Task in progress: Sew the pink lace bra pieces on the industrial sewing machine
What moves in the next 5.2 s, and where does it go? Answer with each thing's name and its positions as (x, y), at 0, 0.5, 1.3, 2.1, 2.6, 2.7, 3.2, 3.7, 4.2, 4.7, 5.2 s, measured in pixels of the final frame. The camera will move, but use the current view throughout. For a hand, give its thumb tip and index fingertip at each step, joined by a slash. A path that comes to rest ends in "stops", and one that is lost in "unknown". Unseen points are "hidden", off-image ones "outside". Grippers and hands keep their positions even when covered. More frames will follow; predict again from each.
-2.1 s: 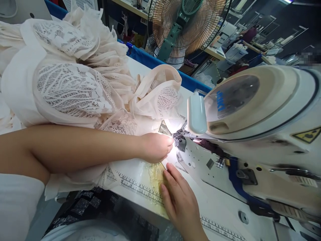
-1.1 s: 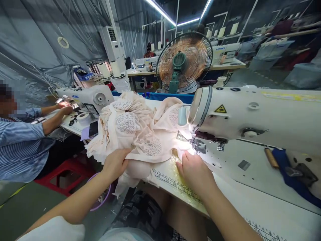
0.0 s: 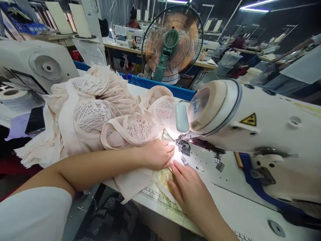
pink lace bra piece: (138, 129) (141, 131) (138, 130) (140, 128) (141, 127) (141, 126) (142, 126) (143, 126) (142, 127) (140, 127) (130, 125)
right hand: (170, 179)/(170, 167) (170, 190)/(168, 174) (170, 188)/(169, 172) (168, 184)/(166, 168) (171, 185)/(168, 171) (171, 184)/(169, 171) (172, 185)/(168, 172) (173, 186)/(170, 173) (172, 186)/(168, 174) (172, 185)/(169, 175) (171, 187)/(169, 178)

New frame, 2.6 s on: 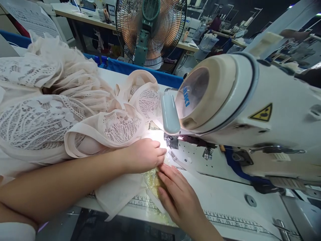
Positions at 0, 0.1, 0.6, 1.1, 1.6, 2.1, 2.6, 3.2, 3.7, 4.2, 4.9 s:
pink lace bra piece: (119, 129) (119, 128) (120, 128) (121, 129) (119, 131) (117, 132) (107, 129) (95, 125) (116, 137) stops
left hand: (158, 159)/(157, 159) (158, 158)/(157, 158) (158, 153)/(157, 154) (157, 150)/(156, 153) unknown
right hand: (161, 188)/(157, 175) (161, 188)/(158, 174) (162, 188)/(157, 176) (163, 190)/(159, 177) (162, 190)/(157, 178) (163, 188)/(158, 179) (161, 193)/(158, 182) (138, 207)/(134, 190) (138, 203)/(133, 189) (142, 207)/(138, 187) outside

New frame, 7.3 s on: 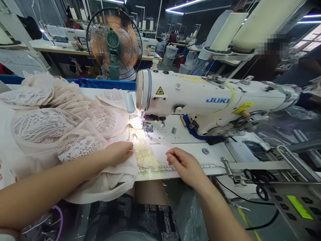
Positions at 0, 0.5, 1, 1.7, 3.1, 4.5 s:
pink lace bra piece: (85, 151) (92, 150) (90, 152) (90, 153) (82, 153) (90, 150)
small gray metal blade tool: hidden (177, 131) (156, 143) (132, 145) (140, 158) (123, 177)
left hand: (131, 152)/(126, 154) (132, 145)/(133, 142) (131, 167)/(135, 151) (129, 169)/(135, 154) (111, 160)/(111, 161) (122, 145)/(131, 138)
right hand: (168, 153)/(167, 157) (173, 134)/(175, 134) (154, 145)/(155, 144) (134, 148)/(132, 142) (136, 161)/(140, 165) (128, 178)/(129, 185)

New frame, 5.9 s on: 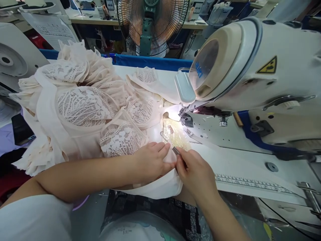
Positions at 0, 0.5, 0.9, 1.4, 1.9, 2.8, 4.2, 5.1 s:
small gray metal blade tool: (176, 151) (183, 164) (179, 156) (184, 161) (185, 168) (189, 169) (274, 155) (208, 174)
left hand: (166, 170)/(173, 163) (166, 172)/(178, 164) (166, 170)/(173, 164) (166, 172)/(178, 166) (166, 174)/(181, 166) (172, 182)/(181, 180) (157, 184)/(178, 176) (171, 183)/(173, 174)
right hand: (181, 157)/(176, 149) (187, 168)/(182, 160) (183, 161)/(178, 152) (190, 168)/(184, 158) (193, 176)/(186, 168) (194, 176)/(188, 166) (285, 164)/(268, 157) (190, 206)/(181, 207)

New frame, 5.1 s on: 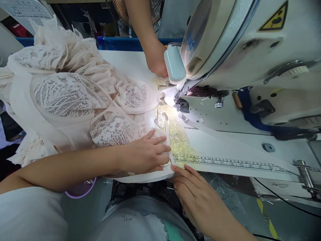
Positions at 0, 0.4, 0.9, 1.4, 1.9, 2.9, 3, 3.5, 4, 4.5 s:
pink lace bra piece: (116, 133) (115, 131) (115, 132) (116, 131) (114, 134) (107, 134) (107, 134) (105, 134) (107, 135) (108, 138)
small gray metal blade tool: (199, 158) (183, 163) (173, 153) (174, 156) (177, 166) hidden hidden hidden hidden hidden
left hand: (163, 168)/(166, 160) (158, 180)/(172, 163) (156, 181)/(172, 165) (155, 180)/(173, 166) (154, 180)/(172, 166) (145, 175)/(163, 154) (145, 173)/(163, 153) (144, 170)/(163, 152) (146, 171)/(164, 154) (151, 169)/(165, 152)
right hand: (182, 188)/(173, 190) (187, 169)/(185, 167) (177, 160)/(173, 151) (177, 162)/(174, 153) (185, 171)/(179, 166) (170, 144)/(165, 140) (169, 145)/(164, 141) (172, 149)/(166, 141) (192, 139)/(183, 136) (214, 157)/(211, 162)

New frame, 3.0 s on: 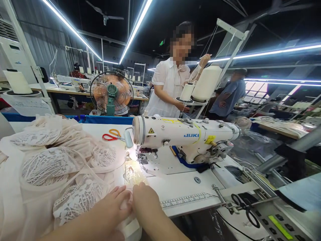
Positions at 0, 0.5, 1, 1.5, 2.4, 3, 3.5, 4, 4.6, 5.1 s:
pink lace bra piece: (80, 198) (78, 199) (80, 200) (79, 204) (81, 205) (82, 202) (85, 205) (98, 172) (108, 189) (107, 187)
small gray metal blade tool: hidden hidden hidden hidden hidden hidden outside (169, 165) hidden hidden
left hand: outside/(134, 209) (116, 240)/(134, 209) (117, 239)/(134, 211) (123, 238)/(136, 209) (131, 238)/(139, 213) (129, 232)/(140, 211) (133, 236)/(138, 215) (135, 181)/(136, 182) unknown
right hand: (138, 199)/(135, 197) (141, 203)/(136, 196) (154, 189)/(149, 187) (170, 201)/(171, 208) (145, 205)/(141, 203) (150, 202)/(147, 200) outside (169, 164)/(170, 161) (134, 189)/(129, 184) (132, 191)/(127, 182)

